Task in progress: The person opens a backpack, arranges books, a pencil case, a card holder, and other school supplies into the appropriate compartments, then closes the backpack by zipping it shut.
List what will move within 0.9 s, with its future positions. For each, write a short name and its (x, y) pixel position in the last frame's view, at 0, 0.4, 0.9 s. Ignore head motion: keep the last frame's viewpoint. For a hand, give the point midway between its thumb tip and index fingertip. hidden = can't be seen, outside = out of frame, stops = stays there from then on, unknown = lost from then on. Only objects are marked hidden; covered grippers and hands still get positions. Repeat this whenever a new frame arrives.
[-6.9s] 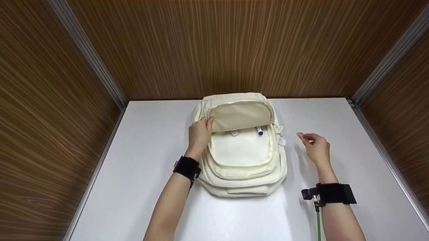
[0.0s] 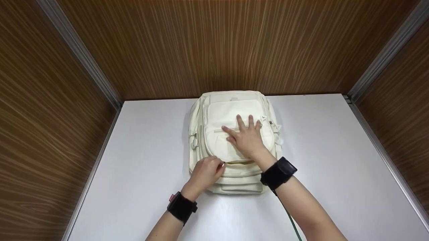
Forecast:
right hand: (228, 131) (230, 133) (238, 162)

